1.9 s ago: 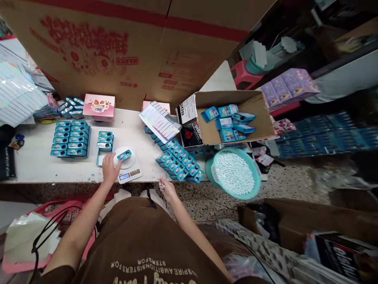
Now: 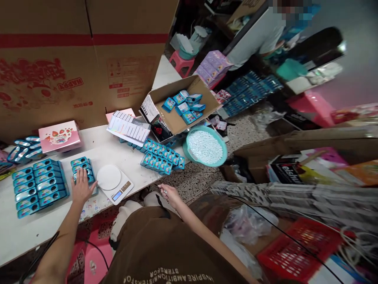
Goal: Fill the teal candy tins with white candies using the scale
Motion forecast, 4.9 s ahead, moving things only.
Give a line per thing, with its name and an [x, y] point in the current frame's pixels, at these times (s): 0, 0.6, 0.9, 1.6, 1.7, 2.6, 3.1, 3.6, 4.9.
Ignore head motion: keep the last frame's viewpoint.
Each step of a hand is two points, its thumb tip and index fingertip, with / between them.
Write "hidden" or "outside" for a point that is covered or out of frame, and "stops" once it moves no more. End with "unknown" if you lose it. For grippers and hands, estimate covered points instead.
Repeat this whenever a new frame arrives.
teal candy tin: hidden [147, 158] [148, 159] [139, 162] [137, 165] [108, 181] stops
handful of white candies: [164, 192] [184, 188] [194, 182] [191, 182] [188, 185] [170, 199] [167, 198] [167, 197] [113, 172]
left hand: [97, 182]/[86, 170] [150, 159]/[146, 155] [147, 158]/[146, 158] [142, 167]/[137, 162] [137, 170]/[134, 164] [111, 188]/[99, 179] [108, 199]/[96, 191] [108, 196]/[98, 190] [104, 215]/[101, 213]
right hand: [162, 185]/[159, 187] [181, 179]/[178, 182] [190, 174]/[186, 177] [187, 176]/[183, 178] [185, 179]/[181, 181] [167, 192]/[164, 192] [163, 191]/[161, 192] [163, 188]/[161, 190] [117, 162]/[110, 169]

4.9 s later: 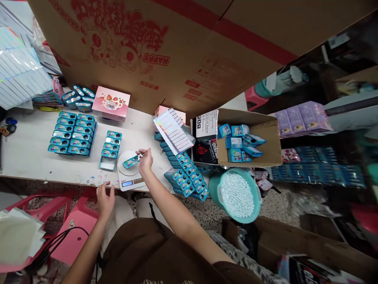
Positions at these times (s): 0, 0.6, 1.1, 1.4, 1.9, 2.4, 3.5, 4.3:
left hand: [113, 187]/[111, 183] [112, 186]/[110, 182] [115, 189]/[112, 186] [128, 198]/[124, 195] [140, 208]/[135, 204] [130, 184]/[126, 181] [126, 172]/[120, 158] [128, 168]/[122, 155]
right hand: [150, 149]/[141, 151] [151, 149]/[141, 153] [234, 196]/[226, 194] [239, 207]/[238, 207] [239, 202]/[236, 201] [187, 178]/[182, 176] [163, 182]/[159, 181] [183, 191]/[180, 189]

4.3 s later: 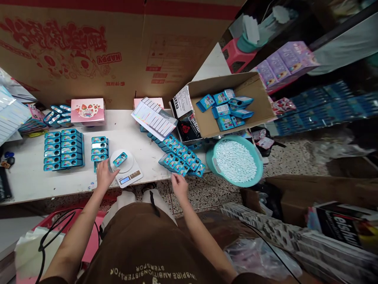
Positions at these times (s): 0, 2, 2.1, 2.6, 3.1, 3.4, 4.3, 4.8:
teal candy tin: [120, 159] [118, 161] [111, 166] [99, 164] [100, 161] [102, 158] [99, 165] [99, 165]
teal candy tin: hidden hidden hidden hidden [167, 155] [167, 155] [168, 159] [119, 165]
left hand: [118, 169]/[110, 159] [116, 166]/[116, 160] [108, 171]/[110, 164] [98, 168]/[100, 162] [101, 165]/[98, 153] [109, 165]/[100, 151] [165, 166]/[168, 156] [123, 170]/[118, 163]
right hand: [175, 176]/[173, 174] [225, 176]/[229, 173] [217, 180]/[219, 177] [199, 189]/[199, 186] [195, 192]/[194, 189] [194, 190]/[192, 188] [210, 200]/[207, 197] [198, 193]/[194, 189]

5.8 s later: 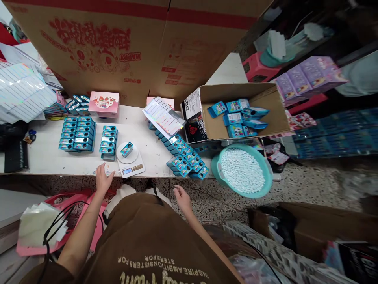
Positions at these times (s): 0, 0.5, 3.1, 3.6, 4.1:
handful of white candies: hidden hidden [251, 173] [238, 167] [224, 160]
left hand: [114, 171]/[106, 163] [111, 167]/[106, 160] [137, 178]/[133, 172] unknown
right hand: [175, 189]/[174, 186] [170, 189]/[169, 186] [250, 168]/[249, 164] unknown

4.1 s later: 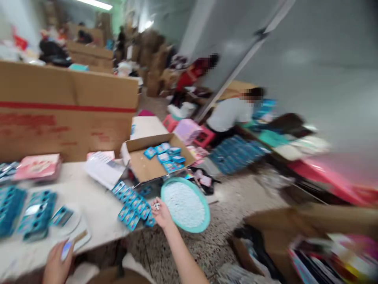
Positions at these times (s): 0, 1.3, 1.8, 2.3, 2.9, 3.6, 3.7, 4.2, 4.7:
handful of white candies: [157, 206] [66, 211] hidden hidden hidden hidden hidden hidden hidden
right hand: [156, 199]/[156, 203] [76, 198]/[68, 207] [71, 202]/[68, 205] [66, 217]/[75, 207] [66, 221]/[69, 211] [89, 231]/[95, 221] [94, 233]/[99, 224] [102, 240]/[105, 233] [102, 241]/[105, 234]

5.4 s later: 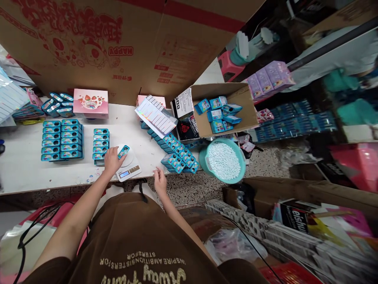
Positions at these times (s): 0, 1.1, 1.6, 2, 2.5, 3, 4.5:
teal candy tin: [123, 152] [124, 153] [100, 164] [100, 162] [98, 161] [105, 167] [101, 163]
left hand: [126, 155]/[119, 147] [124, 158]/[122, 152] [95, 174]/[101, 166] [95, 168]/[101, 160] [96, 165]/[92, 155] [103, 167]/[93, 163] [107, 170]/[95, 162]
right hand: [157, 172]/[156, 167] [158, 174]/[157, 169] [153, 172]/[152, 168] [148, 170]/[147, 166] [103, 165]/[100, 158] [108, 170]/[106, 165] [105, 160]/[111, 149]

